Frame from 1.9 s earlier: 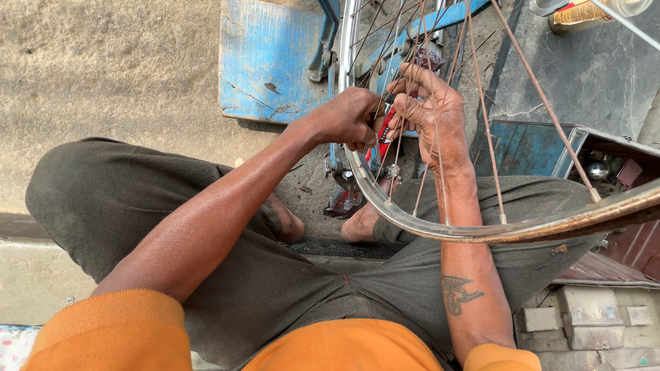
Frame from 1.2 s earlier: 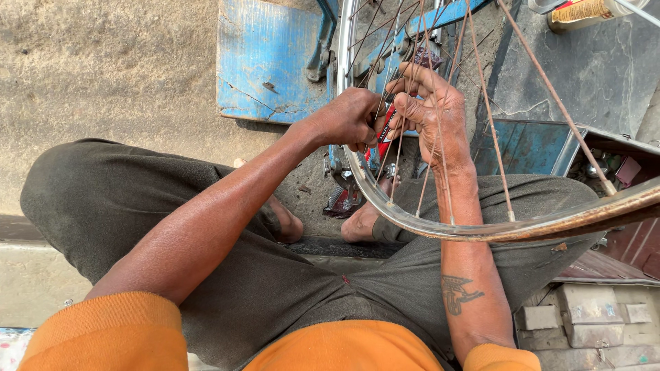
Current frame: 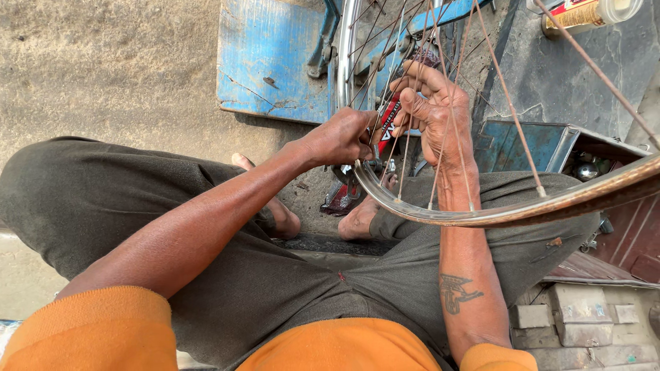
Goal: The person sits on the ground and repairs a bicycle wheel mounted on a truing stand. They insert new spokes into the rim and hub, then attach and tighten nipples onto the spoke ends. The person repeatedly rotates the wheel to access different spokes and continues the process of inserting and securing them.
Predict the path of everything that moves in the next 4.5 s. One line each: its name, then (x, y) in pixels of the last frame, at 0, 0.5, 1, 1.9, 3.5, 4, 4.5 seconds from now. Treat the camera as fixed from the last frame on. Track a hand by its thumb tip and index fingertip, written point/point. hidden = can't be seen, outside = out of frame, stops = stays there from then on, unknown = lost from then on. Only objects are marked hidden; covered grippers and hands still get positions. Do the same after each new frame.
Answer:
rusty spoked bicycle wheel: (469, 74) (471, 84) (498, 82) outside (393, 156) stops
shiny new spoke: (393, 62) (402, 73) (461, 106) (614, 47) hidden hidden hidden
small silver spoke nipple: hidden hidden hidden hidden hidden (118, 295) (156, 298)
left hand: (369, 156)/(371, 141) (380, 164)/(383, 144) (453, 191)/(448, 169) (539, 105)/(524, 76) outside (118, 298)/(108, 301) (136, 305)/(134, 308)
right hand: (403, 92)/(405, 66) (414, 98)/(414, 73) (526, 146)/(511, 113) (505, 220)/(586, 209) unknown

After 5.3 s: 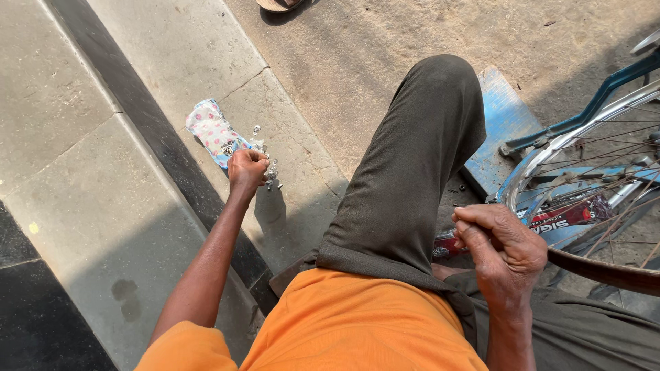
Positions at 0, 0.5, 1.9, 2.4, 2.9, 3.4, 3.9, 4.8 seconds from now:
rusty spoked bicycle wheel: (603, 185) (603, 185) (603, 185) (603, 185) (603, 185) outside outside outside
small silver spoke nipple: (455, 213) (467, 223) outside outside outside outside outside outside
small metal washer: hidden hidden (655, 299) outside hidden hidden hidden hidden
left hand: (269, 159)/(268, 160) (266, 161)/(261, 154) (639, 288)/(657, 283) (645, 309)/outside outside outside outside outside
right hand: (461, 222)/(460, 212) (474, 229)/(474, 216) (656, 327)/outside outside outside outside outside outside

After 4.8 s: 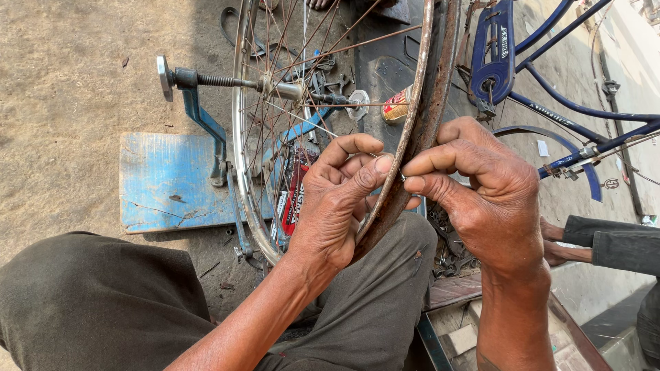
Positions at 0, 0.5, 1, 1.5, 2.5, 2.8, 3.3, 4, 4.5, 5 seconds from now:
rusty spoked bicycle wheel: (330, 101) (327, 96) (327, 89) (325, 85) (322, 87) (320, 86) (323, 90) (326, 94) (331, 103) (367, 126)
shiny new spoke: (316, 126) (314, 123) (306, 118) (303, 114) (302, 113) (302, 114) (304, 116) (305, 119) (303, 120) hidden
small silver spoke nipple: (402, 176) hidden hidden hidden hidden (396, 161) hidden hidden (402, 169) (402, 169)
left hand: (382, 164)/(377, 145) (381, 163)/(379, 139) (372, 156)/(381, 154) (374, 148)/(390, 150) (375, 143)/(394, 145) (369, 142)/(390, 149) (370, 140)/(391, 154) (365, 142)/(386, 149) (359, 143)/(384, 148) (360, 137)/(384, 151)
right hand: (406, 182)/(408, 167) (402, 167)/(416, 157) (390, 174)/(402, 160) (390, 173)/(400, 158) (388, 173)/(402, 154) (387, 172)/(400, 152) (381, 177)/(395, 160) (386, 176)/(395, 160) (473, 176)/(481, 168) (431, 310)/(431, 301)

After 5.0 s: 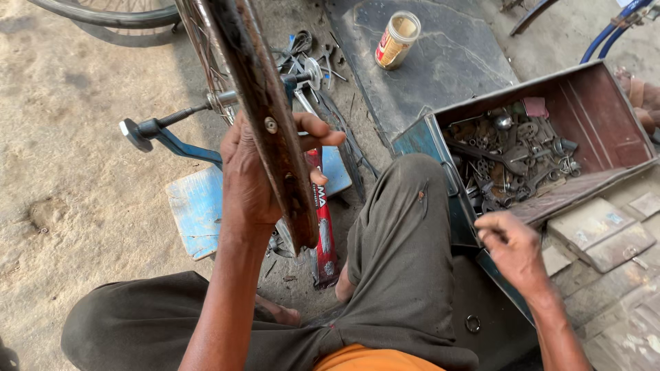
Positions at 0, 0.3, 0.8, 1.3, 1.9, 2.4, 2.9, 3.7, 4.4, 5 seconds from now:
rusty spoked bicycle wheel: (253, 98) (258, 109) (250, 101) (244, 95) (236, 92) (263, 85) (292, 94) (297, 99) (297, 101) (298, 104)
shiny new spoke: hidden hidden hidden hidden (227, 124) (266, 151) (268, 159) (271, 162) (269, 159) (266, 155)
ring-shaped metal spoke key: (472, 324) (470, 324) (469, 321) (463, 286) (463, 205) (351, 206) (294, 208) (274, 205) (265, 207) (266, 208)
left hand: (255, 110)/(288, 110) (250, 113)/(278, 112) (252, 107)/(279, 95) (261, 97)/(298, 89) (275, 127)/(309, 121) (276, 172)/(283, 166) (270, 176)/(292, 178) (290, 185)/(297, 192) (282, 187)/(288, 189) (285, 182)/(289, 189)
right hand: (481, 235)/(478, 226) (463, 336)/(472, 313) (459, 327)/(466, 303) (459, 284)/(466, 271) (473, 207)/(482, 188) (380, 183)/(370, 182) (322, 193)/(318, 181) (304, 187)/(300, 177) (299, 183)/(296, 179) (299, 195)/(289, 176)

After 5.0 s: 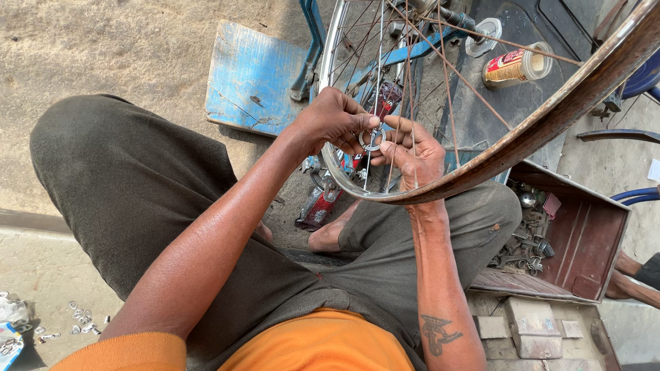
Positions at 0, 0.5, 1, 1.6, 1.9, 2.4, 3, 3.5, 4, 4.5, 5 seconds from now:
rusty spoked bicycle wheel: (459, 62) (445, 70) (443, 71) (451, 64) (456, 64) (453, 63) (452, 55) (451, 56) (454, 52) stops
small silver spoke nipple: (365, 185) (352, 183) stops
ring-shaped metal spoke key: (372, 138) (357, 171) stops
left hand: (376, 122)/(369, 130) (365, 161)/(359, 161) (360, 162)/(359, 161) (366, 165)/(358, 165) (361, 164)/(362, 166) (357, 161)/(359, 164) (366, 158)/(357, 164) (368, 164)/(357, 166) (370, 162)/(351, 163) (368, 167)/(350, 165) (365, 169)/(355, 165)
right hand: (385, 144)/(387, 120) (366, 168)/(365, 158) (361, 170)/(363, 160) (367, 174)/(367, 161) (366, 175)/(355, 161) (371, 172)/(357, 162) (369, 175)/(356, 159) (368, 173)/(355, 158) (365, 178)/(355, 156) stops

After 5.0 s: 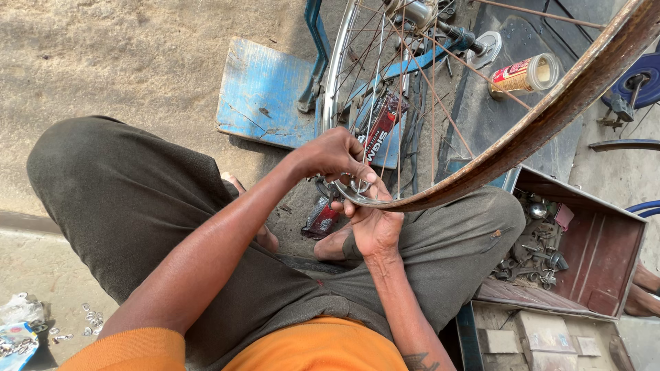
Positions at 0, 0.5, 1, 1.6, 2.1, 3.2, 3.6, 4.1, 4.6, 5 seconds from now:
rusty spoked bicycle wheel: (459, 67) (459, 66) (458, 66) (455, 68) (459, 66) (448, 89) stops
ring-shaped metal spoke key: (360, 184) (355, 184) (357, 180) (359, 183) (358, 181) (350, 171) (350, 173) (346, 178) (342, 173) (342, 171)
left hand: (372, 180)/(362, 176) (357, 173)/(368, 170) (373, 168)/(364, 167) (373, 179)/(353, 172) (361, 174)/(366, 171) (348, 169)/(357, 163) (349, 170)/(358, 167) (358, 179)/(344, 167) (351, 174)/(342, 154) (353, 170)/(339, 154)
right hand: (373, 189)/(360, 169) (370, 179)/(358, 169) (374, 180)/(360, 170) (372, 189)/(364, 176) (374, 178)/(360, 166) (374, 187)/(370, 175) (370, 188)/(365, 175) (365, 188)/(358, 178) (357, 180)/(352, 169) (348, 176)/(347, 165)

